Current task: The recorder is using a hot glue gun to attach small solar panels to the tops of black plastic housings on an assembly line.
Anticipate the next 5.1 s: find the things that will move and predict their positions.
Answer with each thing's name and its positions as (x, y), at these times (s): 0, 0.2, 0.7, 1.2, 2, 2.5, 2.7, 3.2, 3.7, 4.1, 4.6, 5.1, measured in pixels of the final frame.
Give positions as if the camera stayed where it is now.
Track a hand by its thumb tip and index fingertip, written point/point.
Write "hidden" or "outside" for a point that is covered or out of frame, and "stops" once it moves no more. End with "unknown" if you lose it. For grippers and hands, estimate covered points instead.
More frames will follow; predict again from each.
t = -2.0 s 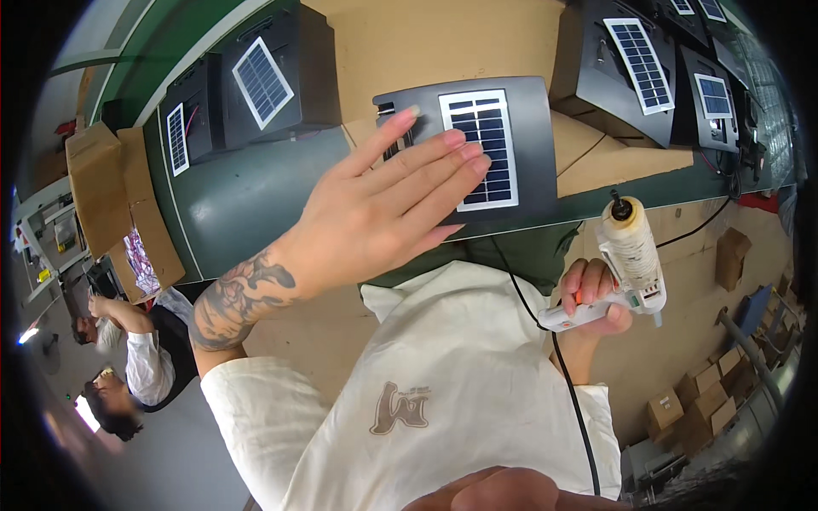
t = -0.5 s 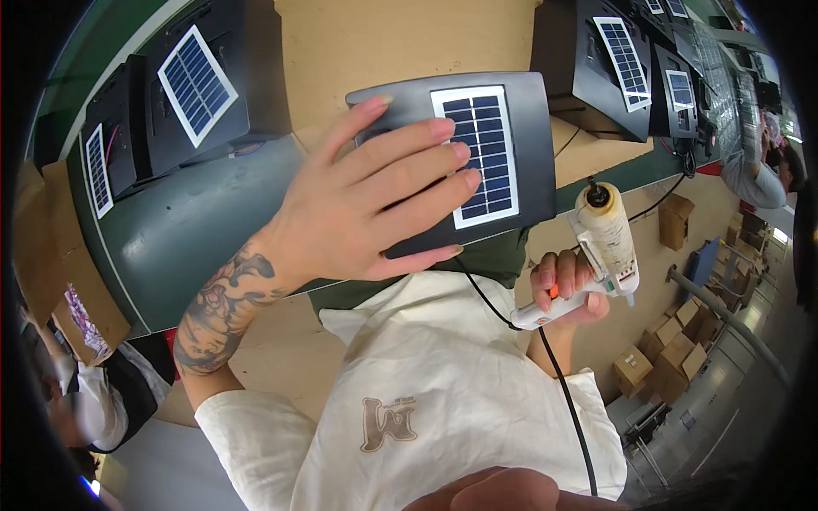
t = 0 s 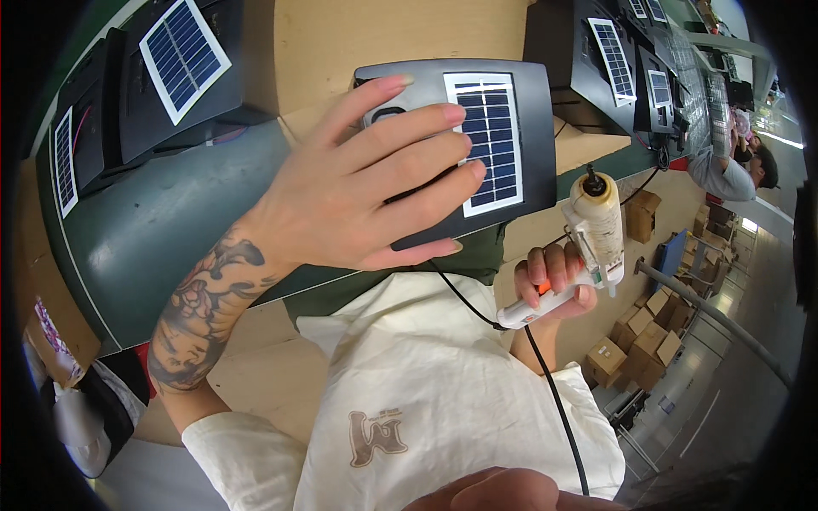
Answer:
white hot glue gun: (596, 238) (598, 238) (594, 230) (595, 230) (584, 249) (587, 250) (600, 257) (633, 246) (624, 215) (618, 210) (645, 209) (679, 205)
black housing with solar panel: (463, 149) (465, 146) (468, 149) (453, 162) (402, 196) (379, 152) (304, 132) (363, 153) (380, 181) (392, 190) (430, 212) (441, 220)
left hand: (435, 238)/(477, 174) (436, 234)/(473, 174) (438, 219)/(462, 181) (423, 251)/(467, 204) (361, 337)/(350, 89) (361, 305)/(331, 104) (152, 232)/(239, 106) (187, 215)/(271, 141) (205, 223)/(280, 172) (228, 240)/(286, 188) (287, 210)/(372, 187) (309, 216)/(398, 183)
right hand: (586, 295)/(572, 277) (588, 295)/(574, 277) (588, 290)/(573, 272) (589, 283)/(575, 265) (583, 287)/(569, 273) (573, 297)/(565, 277) (585, 303)/(574, 284) (612, 307)/(603, 231) (611, 280)/(580, 233) (609, 279)/(567, 244) (633, 268)/(617, 250) (658, 257)/(650, 255)

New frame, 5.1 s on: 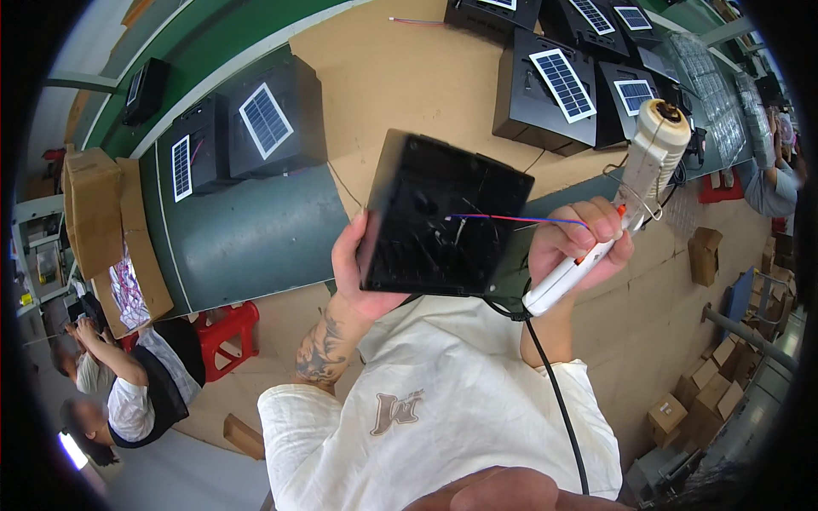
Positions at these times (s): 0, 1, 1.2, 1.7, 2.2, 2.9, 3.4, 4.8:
white hot glue gun: (639, 185) (657, 240) (605, 264) (552, 225) (537, 208) (539, 210) (542, 212) (601, 269)
black housing with solar panel: (442, 217) (411, 178) (417, 172) (419, 166) (423, 164) (422, 173) (419, 176) (399, 178)
left hand: (358, 208)/(413, 193) (320, 194)/(362, 160) (320, 195)/(361, 163) (318, 192)/(360, 162) (332, 200)/(354, 160) (321, 196)/(348, 169) (321, 195)/(349, 167) (400, 235)/(407, 176)
right hand: (633, 240)/(615, 235) (642, 297)/(626, 274) (610, 318)/(583, 253) (550, 272)/(537, 204) (541, 253)/(525, 219) (541, 254)/(534, 226) (542, 256)/(533, 225) (595, 307)/(575, 293)

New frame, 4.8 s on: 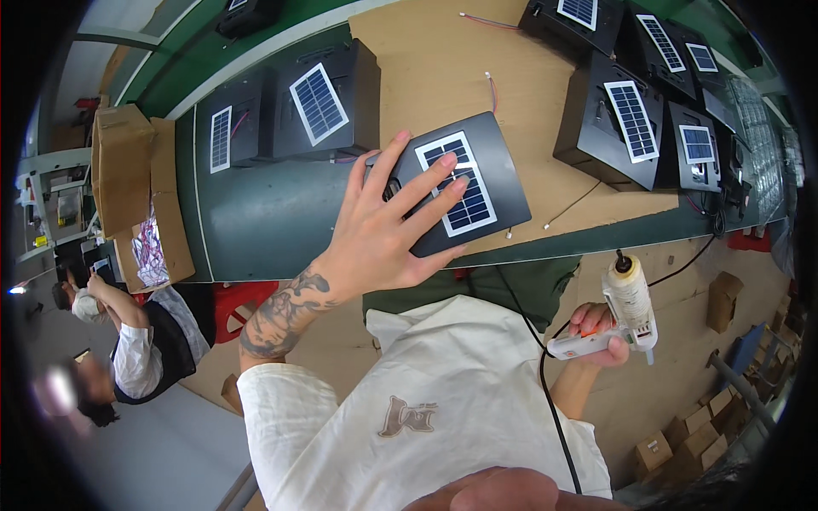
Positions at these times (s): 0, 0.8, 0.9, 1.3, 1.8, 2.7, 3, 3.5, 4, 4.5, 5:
white hot glue gun: (629, 310) (610, 300) (610, 295) (604, 284) (603, 277) (607, 313) (603, 311) (609, 310) (610, 315) (611, 250) (548, 182)
black housing with solar panel: (450, 183) (429, 154) (415, 40) outside outside hidden hidden hidden hidden hidden hidden
black plastic housing: (249, 13) (249, 13) (249, 13) (249, 13) outside (446, 179) (445, 171) (437, 169) stops
small white-framed solar panel: (179, 51) (179, 51) (179, 51) (179, 51) outside (493, 241) (485, 233) (488, 225) (454, 208) (363, 159) (367, 146)
left hand: (444, 246)/(463, 190) (423, 240)/(440, 153) (425, 110)/(422, 4) outside outside (449, 240)/(433, 150) (439, 237)/(442, 175) (481, 277)/(494, 245) (415, 235)/(431, 210) (346, 211)/(351, 151) (341, 200)/(358, 140)
right hand: (615, 346)/(600, 329) (605, 328)/(584, 324) (606, 327)/(586, 321) (601, 313)/(574, 284) (601, 309)/(579, 297) (600, 344)/(580, 335) (597, 343)/(580, 337) (602, 341)/(582, 338) (605, 346)/(584, 342) (622, 303)/(585, 257) (564, 220)/(541, 209)

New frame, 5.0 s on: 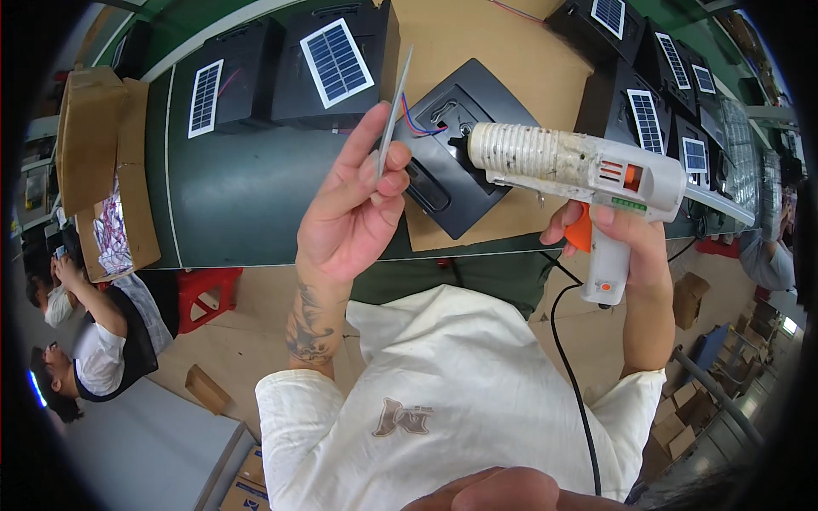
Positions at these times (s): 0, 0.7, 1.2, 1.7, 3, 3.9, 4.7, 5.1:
white hot glue gun: (585, 172) (590, 184) (600, 201) (624, 209) (626, 181) (593, 261) (589, 268) (586, 266)
small white-framed solar panel: (395, 112) (404, 121) (408, 125) (410, 130) (412, 133) (417, 114) (439, 131) (435, 110)
left hand: (362, 171)/(382, 106) (369, 179)/(390, 109) (374, 183)/(395, 115) (381, 185)/(396, 120) (389, 188)/(399, 120) (394, 180)/(398, 106) (404, 149)/(452, 126) (419, 128)/(438, 104)
right hand: (604, 210)/(571, 198) (597, 227)/(579, 213) (605, 250)/(587, 208) (622, 260)/(611, 217) (620, 224)/(613, 218) (595, 295)/(569, 235) (595, 300)/(567, 286) (591, 298)/(565, 285)

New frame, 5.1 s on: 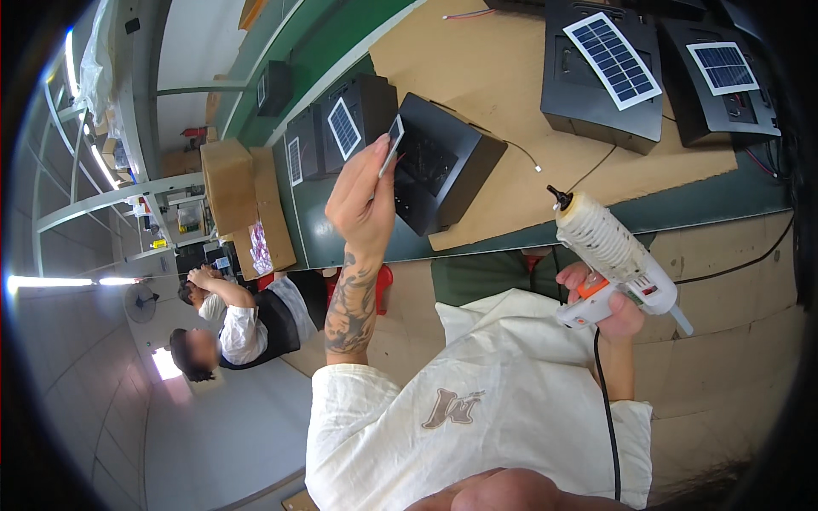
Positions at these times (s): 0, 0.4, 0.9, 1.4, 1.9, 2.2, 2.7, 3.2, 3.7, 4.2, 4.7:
white hot glue gun: (613, 259) (617, 254) (622, 250) (625, 247) (629, 267) (620, 269) (609, 267) (569, 239) (588, 225) (638, 236) (617, 272)
black plastic housing: (444, 164) (444, 164) (444, 164) (444, 164) (444, 164) (440, 161) (441, 199) (408, 200) (422, 206) (425, 206) (434, 208)
small white-framed solar panel: (391, 144) (382, 164) (392, 155) (416, 160) (422, 157) (426, 155) (395, 195) hidden hidden hidden hidden
left hand: (386, 160)/(384, 142) (379, 176)/(375, 154) (387, 170)/(385, 149) (409, 198)/(416, 154) (439, 199)/(408, 123) (451, 200)/(416, 109) (420, 250)/(386, 153) (320, 198)/(338, 171) (340, 203)/(364, 185) (350, 203)/(376, 183) (382, 219)/(406, 164)
right hand: (618, 300)/(587, 283) (622, 295)/(593, 281) (627, 292)/(596, 278) (626, 288)/(599, 268) (628, 314)/(603, 294) (619, 316)/(597, 292) (613, 319)/(584, 283) (573, 307)/(532, 265) (575, 296)/(539, 264) (617, 302)/(581, 277) (603, 324)/(578, 278)

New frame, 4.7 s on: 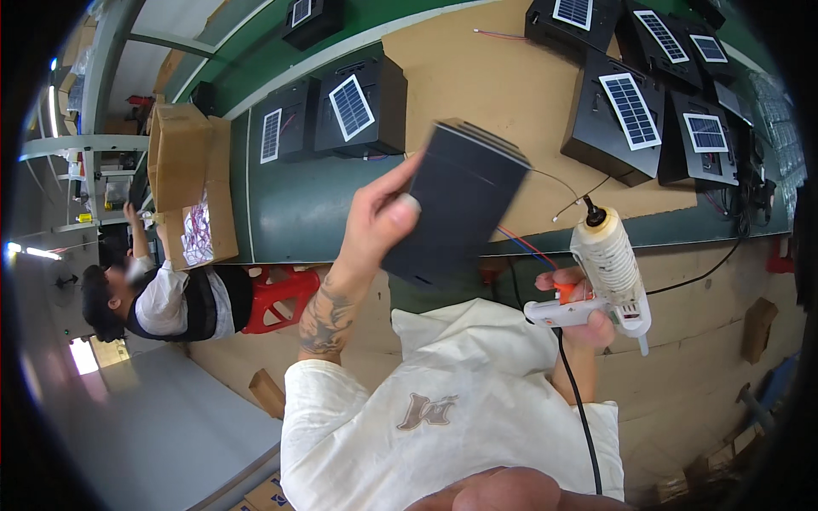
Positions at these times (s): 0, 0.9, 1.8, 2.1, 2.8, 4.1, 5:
white hot glue gun: (610, 277) (606, 288) (636, 265) (612, 255) (617, 287) (556, 189) (561, 195)
black plastic housing: (454, 204) (464, 166) (471, 170) (481, 171) (447, 159) (469, 170) (465, 177)
left hand: (409, 206)/(427, 155) (471, 232)/(472, 161) (375, 181)/(425, 157) (390, 178)/(432, 156) (371, 196)/(408, 158) (418, 206)/(437, 177) (432, 214)/(431, 179)
right hand: (597, 321)/(574, 282) (590, 328)/(574, 302) (617, 317)/(594, 273) (593, 305)/(574, 255) (607, 343)/(594, 261) (547, 226)/(547, 214) (555, 233)/(555, 227)

